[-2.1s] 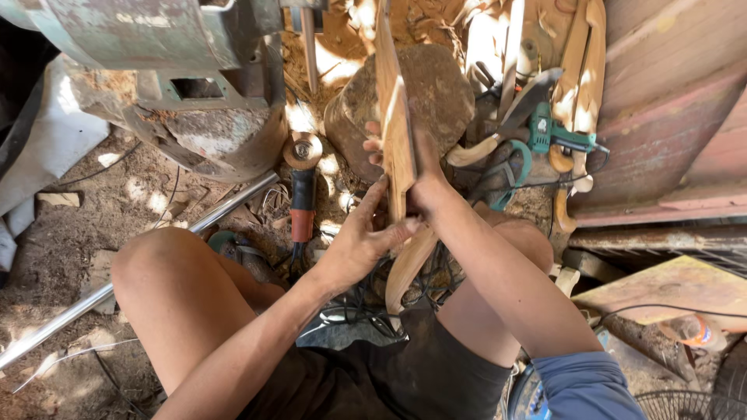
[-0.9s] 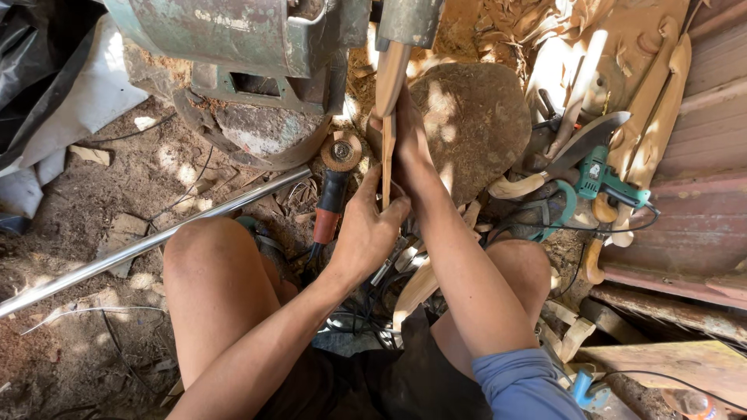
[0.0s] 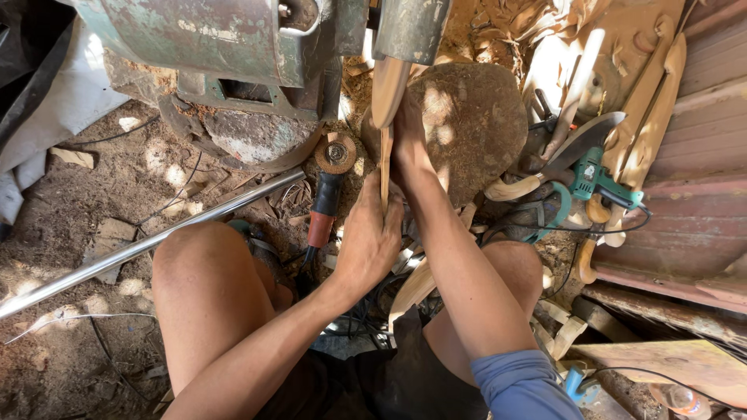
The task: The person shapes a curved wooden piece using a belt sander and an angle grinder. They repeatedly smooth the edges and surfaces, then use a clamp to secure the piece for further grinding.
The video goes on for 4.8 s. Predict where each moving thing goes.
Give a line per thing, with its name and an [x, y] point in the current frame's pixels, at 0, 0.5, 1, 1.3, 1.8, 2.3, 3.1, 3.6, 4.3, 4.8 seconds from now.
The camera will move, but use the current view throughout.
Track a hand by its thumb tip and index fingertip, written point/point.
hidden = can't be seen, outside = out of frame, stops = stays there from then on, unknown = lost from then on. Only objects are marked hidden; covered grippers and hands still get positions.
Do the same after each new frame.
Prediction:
curved flat wooden piece: [386, 142] [387, 147] [390, 142] [390, 141] [391, 150] [428, 160] [385, 138] [386, 151] [384, 193] [379, 216]
left hand: [393, 199]/[388, 181] [393, 222]/[383, 201] [396, 184]/[382, 162] [394, 168]/[384, 151] [395, 220]/[386, 194] [429, 291]/[397, 232] [395, 190]/[378, 155] [389, 235]/[379, 187] [382, 312]/[365, 257] [384, 325]/[369, 267]
right hand: [392, 101]/[385, 104] [404, 109]/[387, 116] [404, 91]/[389, 95] [399, 79]/[390, 79] [405, 99]/[383, 105] [464, 134]/[428, 114] [390, 81]/[385, 61] [408, 79]/[388, 69] [403, 147]/[381, 138] [395, 158]/[390, 132]

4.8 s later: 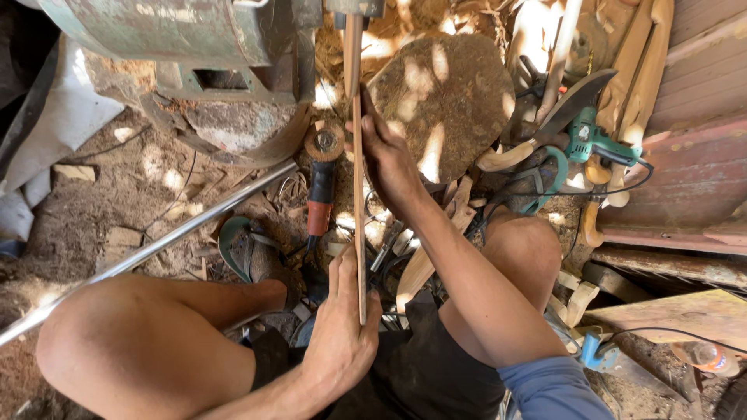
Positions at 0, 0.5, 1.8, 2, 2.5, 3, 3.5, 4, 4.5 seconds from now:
curved flat wooden piece: [358, 187] [360, 152] [368, 120] [368, 119] [358, 133] [355, 161] [354, 191] [349, 214] [352, 189]
left hand: [372, 294]/[351, 237] [368, 256]/[349, 201] [376, 161]/[360, 122] [374, 166]/[361, 126] [370, 223]/[353, 175] [363, 266]/[349, 215] [362, 294]/[349, 239] [356, 317]/[341, 261] [359, 292]/[344, 236]
right hand: [370, 125]/[365, 102] [368, 79]/[361, 57] [376, 23]/[373, 32] [376, 25]/[373, 32] [364, 65]/[359, 47] [366, 98]/[361, 71] [363, 120]/[359, 89] [359, 142]/[354, 108] [357, 113]/[357, 79]

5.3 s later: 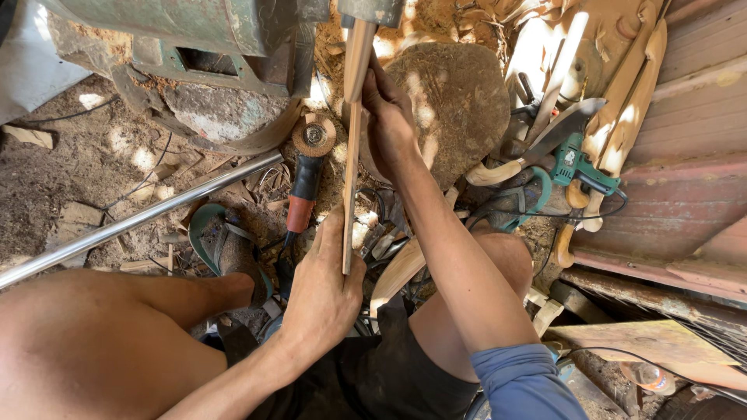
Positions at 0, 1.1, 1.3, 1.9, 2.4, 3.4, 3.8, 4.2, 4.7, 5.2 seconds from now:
curved flat wooden piece: [353, 157] [352, 140] [351, 152] [343, 198] [333, 224] [363, 224] [366, 221] [375, 194] [471, 178] [398, 182]
left hand: [353, 258]/[340, 202] [353, 239]/[344, 189] [349, 258]/[339, 205] [338, 308]/[331, 248] [329, 328]/[318, 271] [325, 357]/[324, 298] [322, 361]/[326, 297] [305, 316]/[327, 262] [351, 278]/[346, 251] [393, 257]/[414, 243]
right hand: [367, 79]/[368, 51] [365, 65]/[364, 40] [365, 80]/[364, 52] [356, 129]/[359, 88] [350, 151]/[352, 110] [406, 159]/[370, 139] [405, 165]/[381, 133] [383, 191]/[375, 176] [411, 189]/[414, 189] [373, 172]/[397, 146]

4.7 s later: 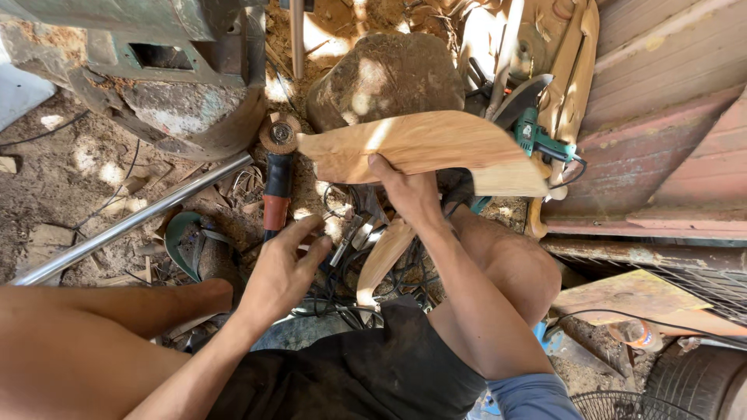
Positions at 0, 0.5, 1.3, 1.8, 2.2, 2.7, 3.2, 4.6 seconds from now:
curved flat wooden piece: [426, 144] [357, 148] [327, 91] [340, 112] [332, 123] [325, 99] [319, 107] [312, 82]
left hand: [325, 245]/[318, 224] [358, 210]/[376, 196] [323, 135]/[338, 119] [344, 149]/[355, 147] [333, 149]/[344, 142] [325, 137]/[337, 124] [310, 112]/[318, 108] [310, 82]/[315, 65]
right hand: [373, 160]/[376, 162] [334, 146]/[355, 120] [337, 60]/[313, 80] [362, 112]/[336, 122] [343, 130]/[328, 146] [330, 42]/[319, 64] [326, 17]/[314, 46] [324, 28]/[309, 38]

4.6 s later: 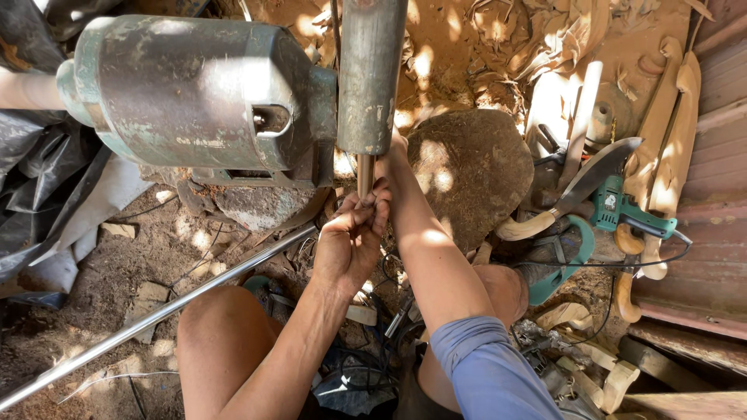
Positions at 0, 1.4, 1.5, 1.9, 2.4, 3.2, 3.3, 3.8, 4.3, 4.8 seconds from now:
curved flat wooden piece: [371, 181] [368, 205] [369, 206] [372, 201] [377, 198] [367, 206] [370, 206] [367, 205] [368, 204] [374, 209]
left hand: [367, 204]/[372, 187] [358, 245]/[362, 218] [357, 242]/[362, 213] [360, 226]/[362, 207] [364, 216]/[371, 197] [351, 253]/[356, 240] [353, 247]/[361, 233] [379, 253]/[371, 234] [376, 255]/[375, 250] [383, 260]/[378, 246]
right hand: [387, 117]/[373, 126] [376, 135]/[369, 148] [378, 135]/[372, 147] [382, 127]/[379, 131] [387, 125]/[379, 129] [377, 116]/[368, 140] [370, 118]/[366, 130] [387, 126]/[371, 140] [382, 128]/[374, 143] [370, 128]/[371, 139]

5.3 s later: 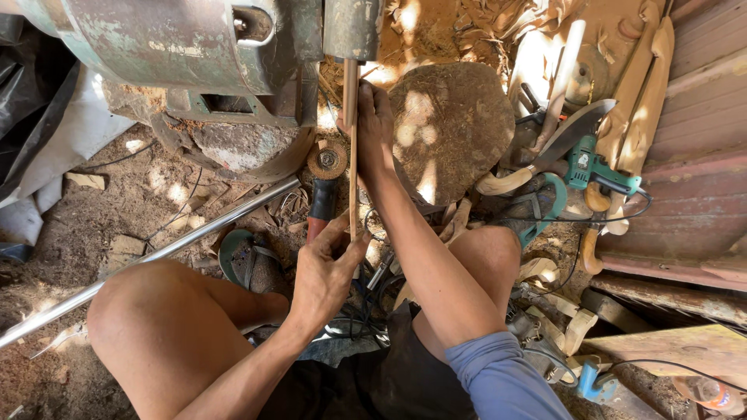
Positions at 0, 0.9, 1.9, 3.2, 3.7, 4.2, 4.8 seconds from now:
curved flat wooden piece: [354, 157] [383, 111] [357, 178] [355, 252] [355, 215] [363, 168] [357, 218]
left hand: [364, 238]/[356, 216] [383, 218]/[367, 178] [366, 244]/[352, 195] [363, 362]/[352, 302] [366, 312]/[353, 253] [372, 255]/[361, 201] [366, 313]/[354, 258]
right hand: [368, 85]/[354, 86] [382, 101]/[387, 87] [369, 109]/[364, 84] [371, 213]/[363, 180] [369, 158]/[369, 122] [373, 109]/[371, 83] [369, 161]/[365, 124]

